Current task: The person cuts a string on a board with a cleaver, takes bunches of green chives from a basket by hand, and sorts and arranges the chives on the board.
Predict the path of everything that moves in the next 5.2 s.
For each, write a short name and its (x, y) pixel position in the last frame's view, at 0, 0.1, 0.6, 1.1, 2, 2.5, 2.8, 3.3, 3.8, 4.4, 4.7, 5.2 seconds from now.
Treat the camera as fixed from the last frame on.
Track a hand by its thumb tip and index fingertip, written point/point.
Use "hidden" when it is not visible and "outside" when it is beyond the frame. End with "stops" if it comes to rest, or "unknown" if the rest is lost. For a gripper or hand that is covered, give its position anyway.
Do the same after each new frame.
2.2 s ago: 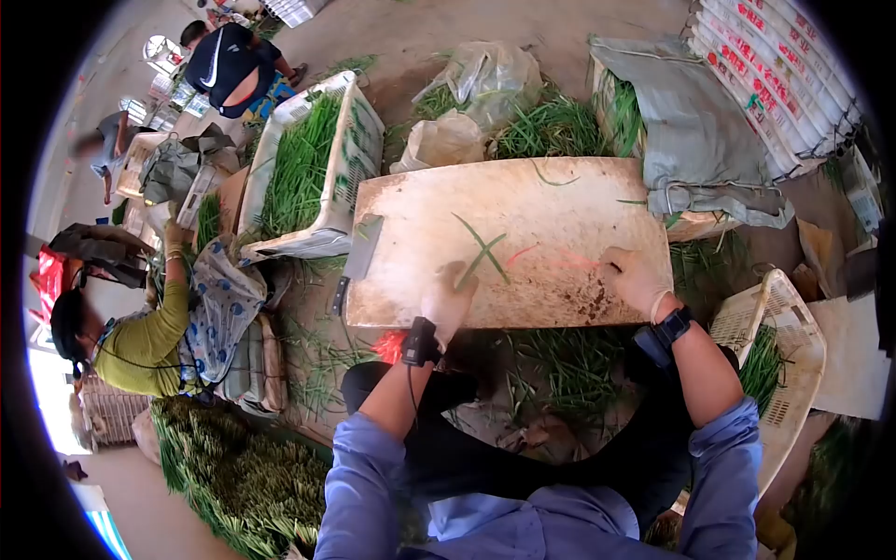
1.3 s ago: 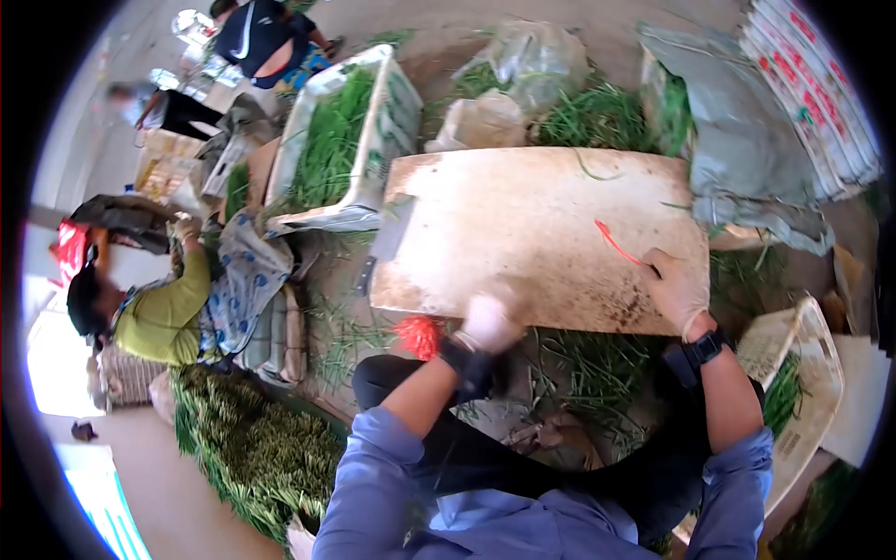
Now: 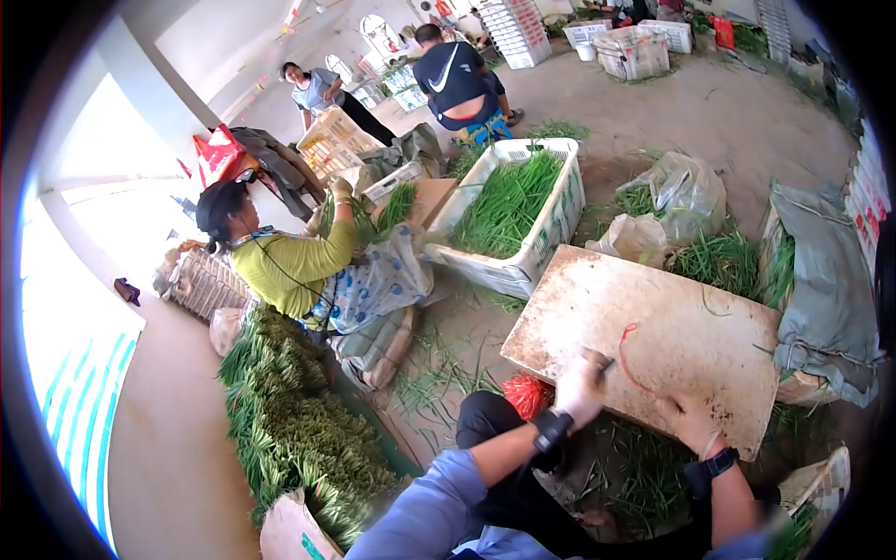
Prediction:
steel cleaver with black handle: (603, 368) (638, 405) (696, 459) (773, 428) (738, 420) (742, 415) (730, 417) (746, 427) (717, 429) (680, 421) (738, 416) (718, 397)
piece of red string: (633, 379) (633, 379) (633, 379) (633, 379) (633, 379) (633, 379) (633, 379) (633, 379) (611, 385) (615, 373) (620, 366) (607, 348)
left hand: (599, 373)/(604, 360) (629, 412)/(640, 391) (673, 455)/(683, 435) (633, 416)/(644, 381) (629, 408)/(637, 374) (627, 407)/(635, 372) unknown
right hand: (659, 404)/(658, 400) (654, 410)/(644, 413) (706, 433)/(704, 423) (786, 460)/(793, 445) (766, 428)/(776, 425) (770, 421)/(778, 416) (758, 423)/(765, 418) (775, 434)/(782, 432) (747, 437)/(753, 432) (708, 425)/(717, 420) (765, 426)/(772, 423) (744, 408)/(749, 408)

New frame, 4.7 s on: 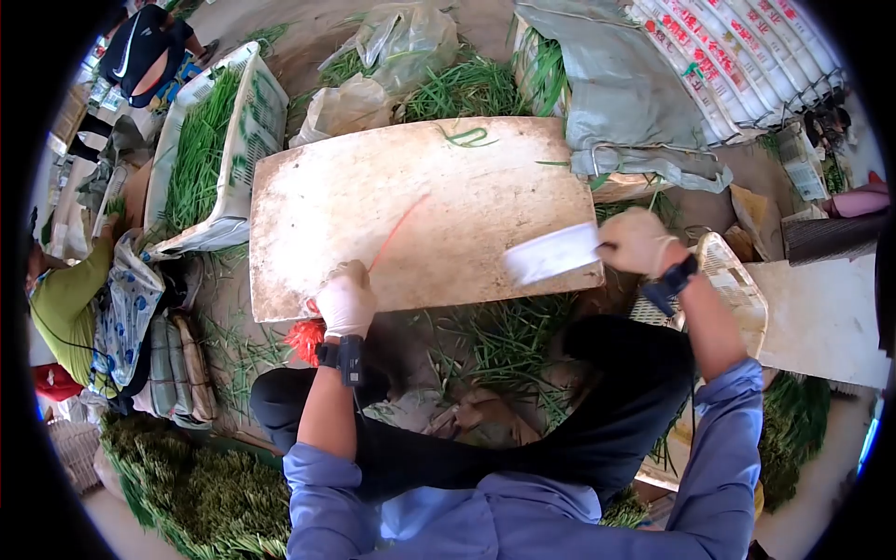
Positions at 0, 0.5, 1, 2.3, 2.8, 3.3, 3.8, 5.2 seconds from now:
steel cleaver with black handle: (557, 252) (519, 239) (544, 196) (461, 281) (553, 208) (520, 164) (391, 212) (293, 241)
piece of red string: (377, 259) (339, 253) (333, 257) (379, 255) (381, 265) (402, 263) (444, 234) (444, 234)
left hand: (364, 274)/(361, 277) (336, 271)/(338, 271) (336, 272)/(337, 271) (367, 263)/(366, 266) (370, 271)/(370, 270) (395, 268)/(392, 264) (401, 259)/(410, 256) (312, 278)/(292, 258)
right hand: (602, 252)/(608, 244) (561, 239)/(567, 236) (572, 236)/(573, 223) (501, 313)/(511, 307) (558, 256)/(568, 256) (521, 203)/(529, 203) (407, 267)/(412, 260) (655, 429)/(659, 420)

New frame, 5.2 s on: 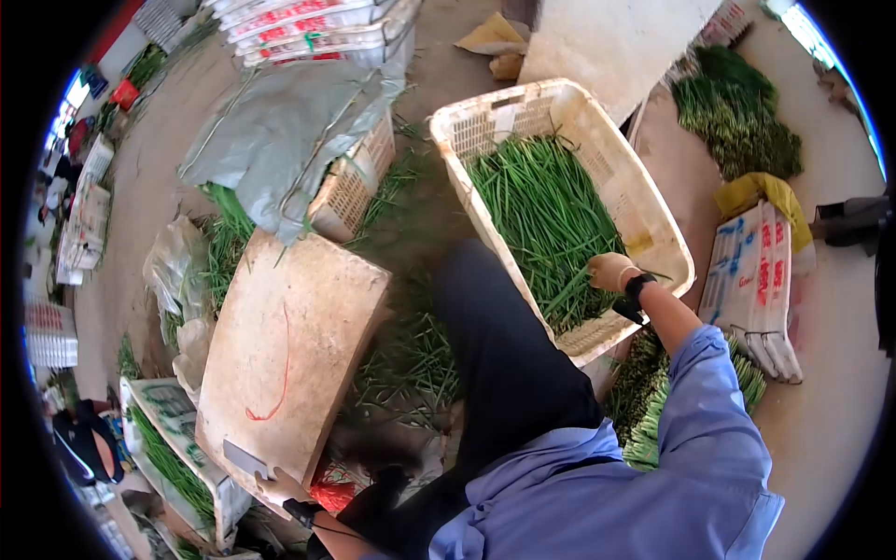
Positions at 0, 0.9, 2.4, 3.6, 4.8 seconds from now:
cream plastic basket of chives: (557, 221) (557, 221) (575, 243) (561, 234) (561, 234)
left hand: (271, 470)/(254, 472) (268, 488)/(266, 489) (278, 495)/(271, 493) (283, 499)/(283, 503) (280, 491)/(279, 496)
right hand: (592, 283)/(590, 271) (553, 258)/(552, 255) (607, 368)/(593, 345) (550, 199)/(566, 175) (543, 206)/(555, 190)

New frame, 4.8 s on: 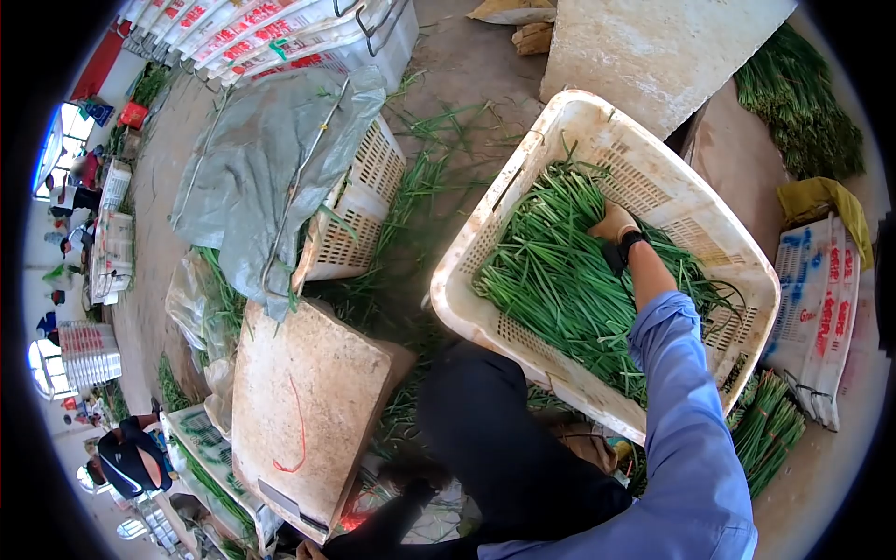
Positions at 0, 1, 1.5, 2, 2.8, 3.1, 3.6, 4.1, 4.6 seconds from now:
bunch of green chives: (581, 238) (578, 283) (624, 270) (572, 278) (590, 286) (586, 279) (576, 277) (587, 279) (606, 286)
right hand: (588, 230)/(603, 205) (581, 287)/(588, 259) (622, 281)/(615, 249) (581, 281)/(587, 232) (516, 310)/(517, 258) (504, 307)/(498, 252) (510, 256)/(502, 241) (583, 254)/(573, 235) (597, 247)/(574, 225)

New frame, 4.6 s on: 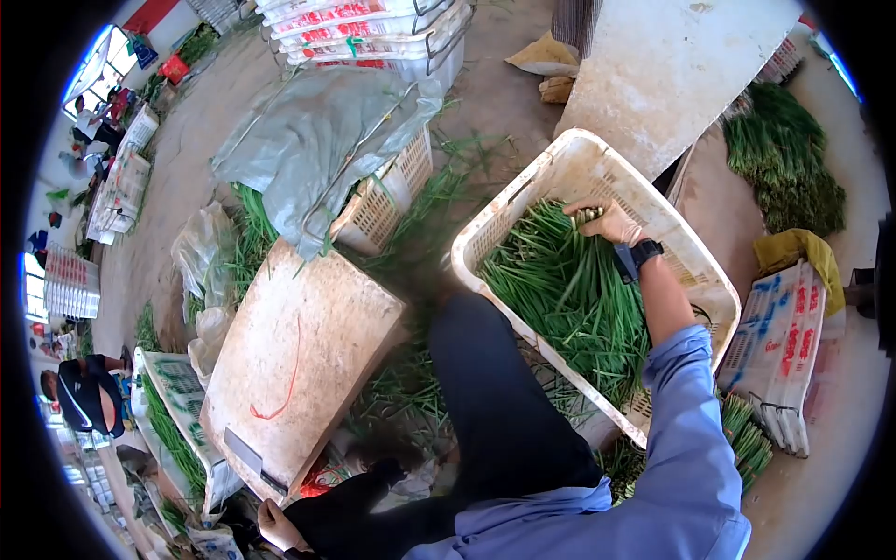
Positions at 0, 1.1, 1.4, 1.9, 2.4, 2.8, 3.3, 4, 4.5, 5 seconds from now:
bunch of green chives: (588, 266) (565, 293) (600, 270) (645, 230) (354, 266) (240, 399) (296, 411) (308, 398) stops
left hand: (268, 501)/(269, 502) (268, 504)/(269, 503) (271, 502)/(270, 500) (272, 512)/(271, 509) (278, 506)/(275, 496) (271, 468)/(314, 433) (323, 438)/(345, 421) (330, 438)/(348, 417) (328, 438)/(351, 412) (339, 439)/(366, 414)
right hand: (583, 235)/(568, 217) (553, 271)/(548, 261) (640, 211)/(637, 203) (670, 149)/(673, 146) (282, 136)/(279, 115) (295, 467)/(285, 469) (342, 495)/(326, 490) (358, 440)/(373, 430) (233, 381)/(245, 392) (354, 470)/(368, 461)

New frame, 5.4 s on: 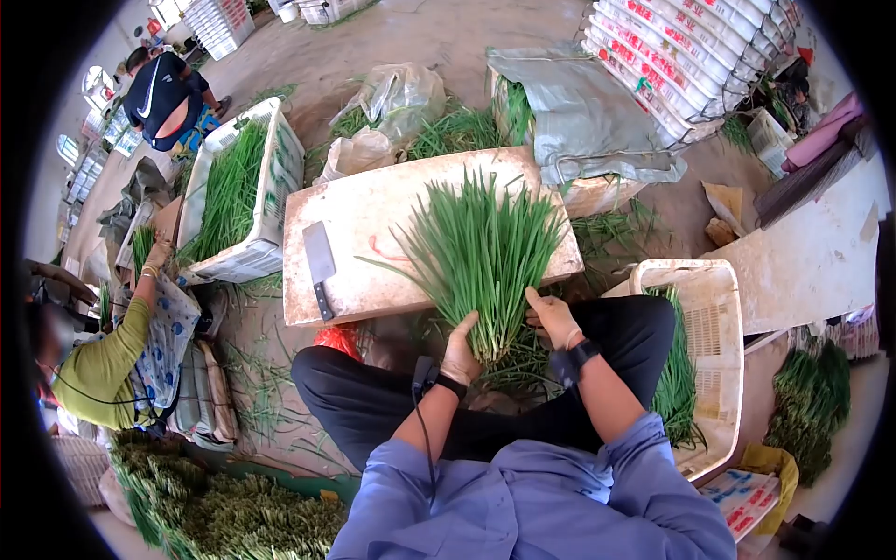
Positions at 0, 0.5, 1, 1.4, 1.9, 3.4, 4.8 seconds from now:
bunch of green chives: (487, 263) (491, 264) (479, 262) (481, 265) (497, 258) (495, 205) (432, 308)
left hand: (477, 314)/(493, 307) (478, 314)/(490, 306) (477, 311)/(496, 313) (463, 297)/(478, 291) (501, 296)/(495, 280) (502, 233)/(500, 220) (428, 306)/(434, 257)
right hand: (532, 285)/(528, 311) (512, 283)/(511, 288) (509, 278)/(501, 284) (502, 285)/(496, 285) (505, 292)/(499, 284) (517, 223)/(503, 220) (479, 309)/(461, 309)

